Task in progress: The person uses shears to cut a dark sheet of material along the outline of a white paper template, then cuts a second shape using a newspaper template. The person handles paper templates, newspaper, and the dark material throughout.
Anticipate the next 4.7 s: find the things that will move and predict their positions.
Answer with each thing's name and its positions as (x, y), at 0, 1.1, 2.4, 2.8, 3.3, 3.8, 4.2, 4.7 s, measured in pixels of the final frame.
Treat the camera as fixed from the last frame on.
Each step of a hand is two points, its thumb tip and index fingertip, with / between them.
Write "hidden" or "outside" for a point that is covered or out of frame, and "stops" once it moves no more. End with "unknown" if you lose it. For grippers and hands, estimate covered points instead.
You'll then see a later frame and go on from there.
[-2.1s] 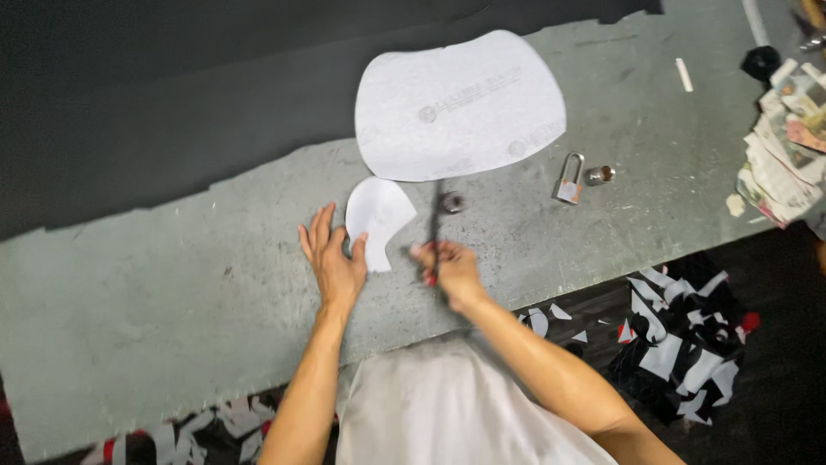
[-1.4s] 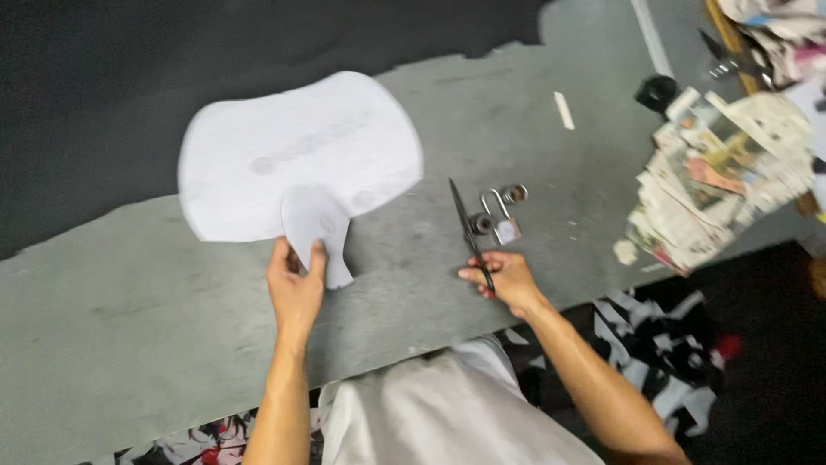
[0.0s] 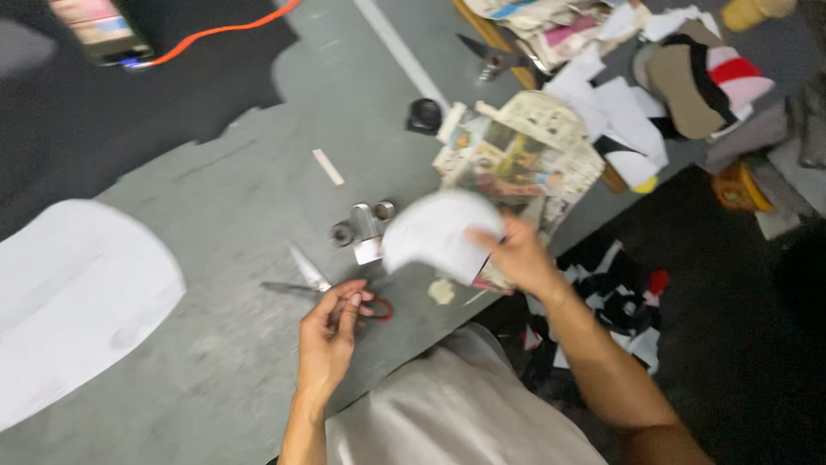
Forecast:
large rounded white printed sheet: (71, 304) (71, 304) outside outside stops
small curved white cut piece: (443, 235) hidden hidden hidden hidden hidden hidden (632, 119)
dark grey wing-shaped material piece: hidden hidden outside (28, 424) (115, 438) outside (154, 437) (193, 420)
left hand: (358, 298)/(364, 282) (299, 389)/(295, 372) outside outside/(87, 434) (127, 450)/(132, 441) outside outside (206, 451)/(202, 436)
right hand: (470, 237)/(466, 231) (351, 199)/(334, 186) (106, 344)/(81, 313) (162, 409)/(133, 373) (232, 377)/(218, 367) (206, 347)/(206, 338) (346, 331)/(345, 321) (520, 203)/(515, 167)

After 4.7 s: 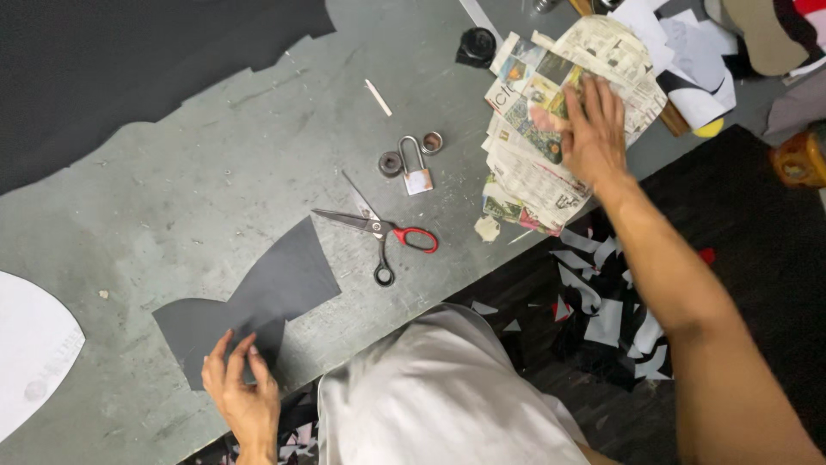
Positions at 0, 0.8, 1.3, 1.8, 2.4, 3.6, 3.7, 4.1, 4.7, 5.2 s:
dark grey wing-shaped material piece: (248, 310) (253, 311) (253, 306) (257, 302) (257, 305) (308, 275) stops
bundle of newspaper patterns: (565, 129) (561, 119) (559, 121) (562, 121) (560, 126) (547, 135) (551, 132) (541, 137) (546, 131) (547, 127)
left hand: (255, 351)/(252, 337) (285, 351)/(280, 337) (293, 350)/(291, 335) (289, 344)/(287, 330) (302, 334)/(303, 320) (555, 183)/(549, 156) (550, 192)/(545, 166) (550, 185)/(546, 164) (553, 189)/(549, 165) (552, 185)/(523, 153)
right hand: (569, 133)/(568, 90) (562, 90)/(581, 58) (607, 71)/(623, 58) (580, 115)/(590, 103) (608, 109)/(611, 90) (619, 159)/(628, 135) (658, 116)/(690, 94) (657, 116)/(661, 111) (639, 114)/(648, 105) (628, 142)/(642, 106)

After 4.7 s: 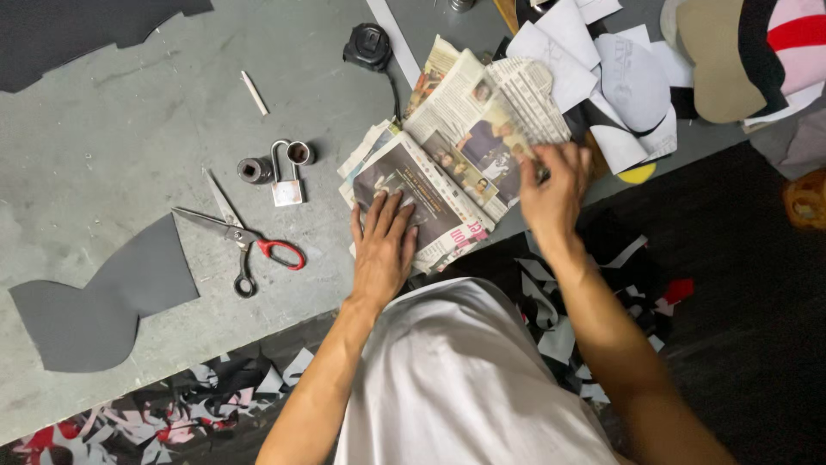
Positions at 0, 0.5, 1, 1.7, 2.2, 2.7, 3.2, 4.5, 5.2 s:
bundle of newspaper patterns: (449, 158) (446, 154) (442, 158) (441, 158) (427, 158) (421, 164) (409, 180) (444, 147) (443, 145)
left hand: (411, 233)/(409, 206) (413, 227)/(367, 192) (404, 236)/(356, 202) (414, 233)/(393, 195) (381, 233)/(358, 194) (367, 233)/(343, 204) (376, 250)/(357, 231) (369, 252)/(360, 224) (384, 258)/(379, 225)
right hand: (523, 161)/(532, 153) (500, 193)/(516, 156) (453, 239)/(442, 237) (542, 140)/(546, 134) (436, 232)/(433, 228) (453, 199)/(471, 163) (417, 255)/(394, 236) (471, 163)/(511, 118) (464, 183)/(497, 141)

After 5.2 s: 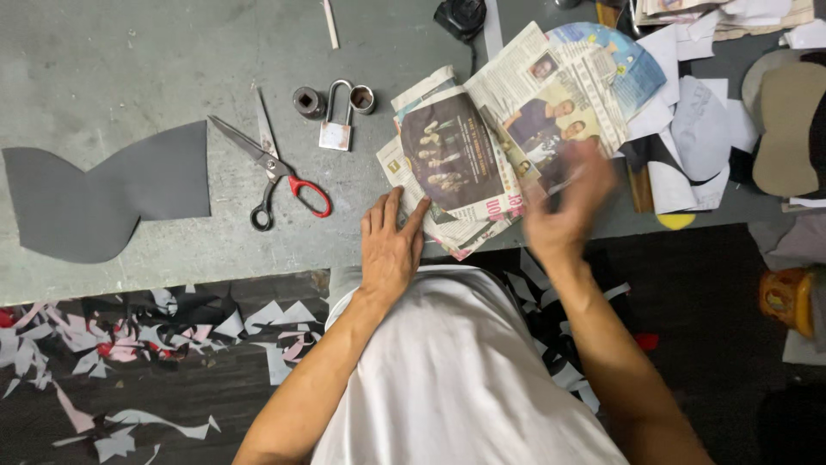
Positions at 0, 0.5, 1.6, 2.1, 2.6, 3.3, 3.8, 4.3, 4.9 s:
narrow curved newspaper template: hidden hidden hidden hidden (591, 51) (167, 246) (77, 232) (81, 197) (26, 216)
left hand: (417, 230)/(425, 195) (417, 230)/(426, 195) (420, 232)/(431, 198) (415, 234)/(424, 200) (377, 244)/(371, 210) (129, 252)/(126, 234) (23, 237)/(21, 219) (31, 218)/(16, 219) (0, 227)/outside
right hand: (527, 178)/(580, 145) (520, 181)/(526, 169) (483, 197)/(512, 157) (488, 161)/(498, 133) (576, 76)/(628, 56) (158, 236)/(110, 198) (75, 222)/(39, 182) (130, 182)/(133, 173) (161, 173)/(153, 154)

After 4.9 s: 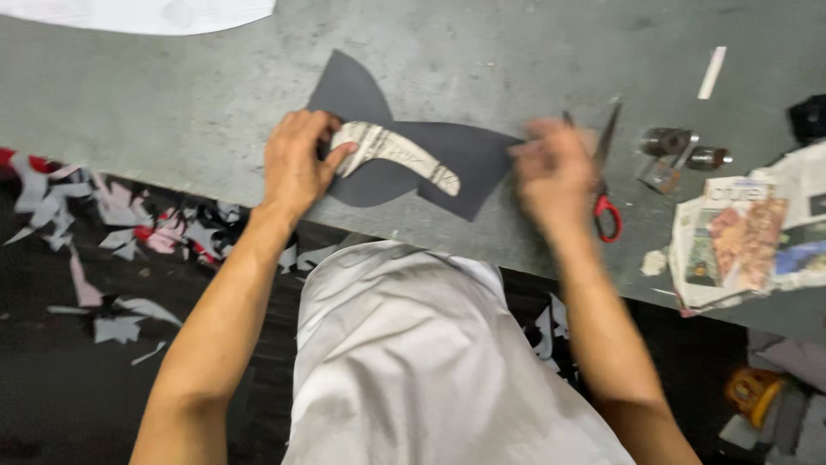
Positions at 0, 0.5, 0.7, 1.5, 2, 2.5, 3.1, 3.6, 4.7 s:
shears with red and black handles: (599, 187) (599, 187) (599, 187) (599, 187) (591, 181) (592, 184) (571, 186) (571, 186) (571, 215)
round metal socket with square hole: (665, 142) (670, 141) (630, 118) (348, 139) stops
narrow curved newspaper template: (394, 149) (383, 151) (376, 149) (367, 151) (388, 150) (393, 148) (385, 154) (389, 152) (394, 145)
left hand: (353, 146)/(334, 129) (342, 171)/(336, 136) (335, 178)/(332, 136) (341, 192)/(321, 161) (406, 191)/(409, 157) (408, 196)/(419, 157) (411, 201)/(400, 160) (414, 201)/(405, 162) (433, 207)/(447, 175)
right hand: (531, 157)/(533, 135) (651, 146)/(686, 120) (599, 120)/(636, 94) (459, 161)/(473, 129) (566, 213)/(593, 188) (559, 226)/(581, 201) (333, 172)/(323, 124) (323, 160)/(312, 120) (543, 246)/(576, 216)

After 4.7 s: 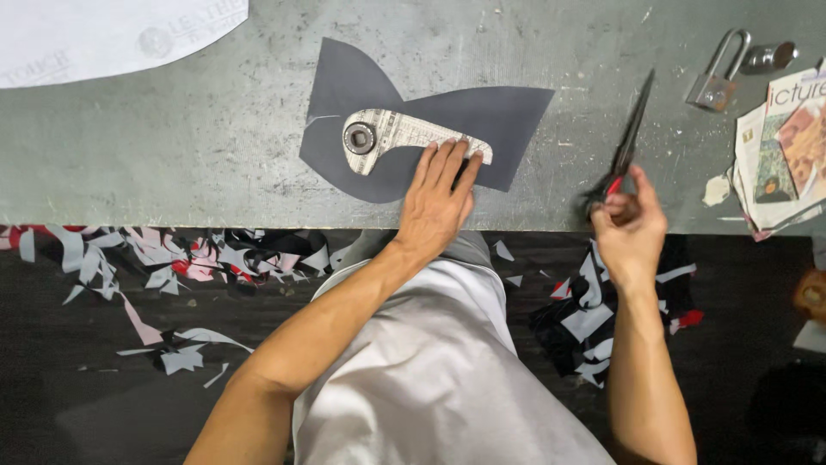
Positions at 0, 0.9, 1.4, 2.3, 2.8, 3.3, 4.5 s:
shears with red and black handles: (621, 161) (477, 235) (476, 233) (494, 230) (511, 222) (527, 210) (551, 170)
left hand: (467, 189)/(477, 152) (478, 169)/(485, 149) (485, 173)/(486, 148) (484, 175)/(485, 149) (485, 175)/(488, 148) (487, 173)/(489, 150) (480, 182)/(484, 156)
right hand: (596, 203)/(628, 162) (442, 281)/(451, 269) (440, 275)/(452, 266) (467, 277)/(475, 265) (497, 276)/(500, 262) (525, 265)/(525, 249) (574, 224)/(573, 205)

